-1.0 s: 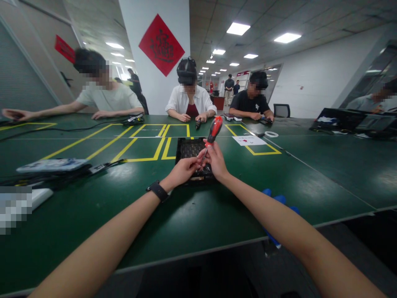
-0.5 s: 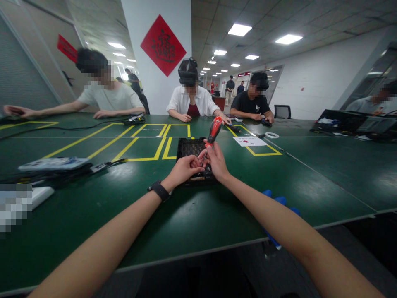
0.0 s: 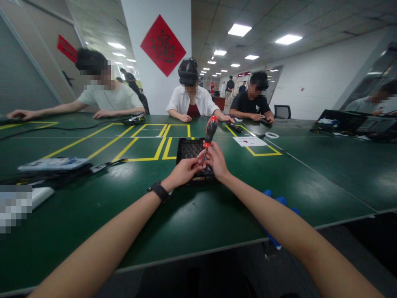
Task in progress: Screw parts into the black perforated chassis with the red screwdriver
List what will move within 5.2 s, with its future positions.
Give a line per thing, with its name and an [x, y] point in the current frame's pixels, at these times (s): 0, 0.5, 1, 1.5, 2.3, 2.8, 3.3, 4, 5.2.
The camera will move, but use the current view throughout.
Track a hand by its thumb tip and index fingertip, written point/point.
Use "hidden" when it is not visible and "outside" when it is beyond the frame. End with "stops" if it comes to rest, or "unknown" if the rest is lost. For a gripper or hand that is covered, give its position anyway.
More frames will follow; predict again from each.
red and black screwdriver: [208, 140] [209, 140] [210, 139] [208, 139] [219, 147] [220, 147] [225, 149] stops
left hand: [203, 167]/[203, 168] [203, 170]/[199, 170] [204, 168]/[199, 169] [202, 168]/[202, 169] [195, 161]/[198, 151] [196, 161]/[199, 152] [198, 167]/[200, 157] [197, 164]/[200, 161] [197, 163]/[201, 160]
right hand: [210, 146]/[205, 144] [209, 147]/[207, 144] [209, 147]/[206, 143] [210, 146]/[206, 145] [212, 147]/[212, 148] [212, 149]/[212, 150] [219, 146]/[220, 150] [221, 146]/[222, 150] [224, 148]/[224, 151]

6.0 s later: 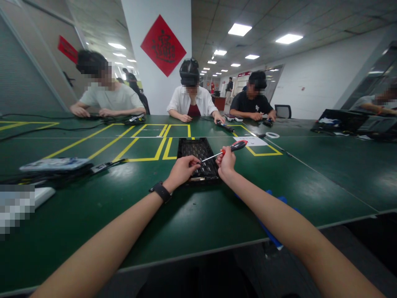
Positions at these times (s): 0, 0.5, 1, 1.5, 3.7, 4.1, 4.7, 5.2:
left hand: [200, 166]/[200, 164] [199, 164]/[201, 163] [197, 164]/[202, 165] [196, 166]/[201, 163] [201, 159]/[202, 172] [203, 161]/[203, 175] [205, 164]/[203, 177] [208, 173]/[204, 169]
right hand: [224, 147]/[224, 151] [225, 147]/[226, 152] [223, 147]/[224, 150] [223, 147]/[224, 151] [219, 147]/[218, 150] stops

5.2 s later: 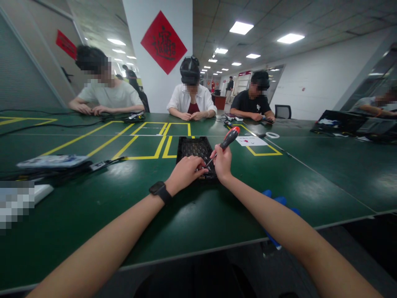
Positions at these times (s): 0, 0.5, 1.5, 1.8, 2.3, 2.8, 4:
red and black screwdriver: [225, 145] [221, 144] [216, 141] stops
right hand: [219, 145]/[218, 148] [214, 146]/[212, 147] [213, 146]/[207, 144] stops

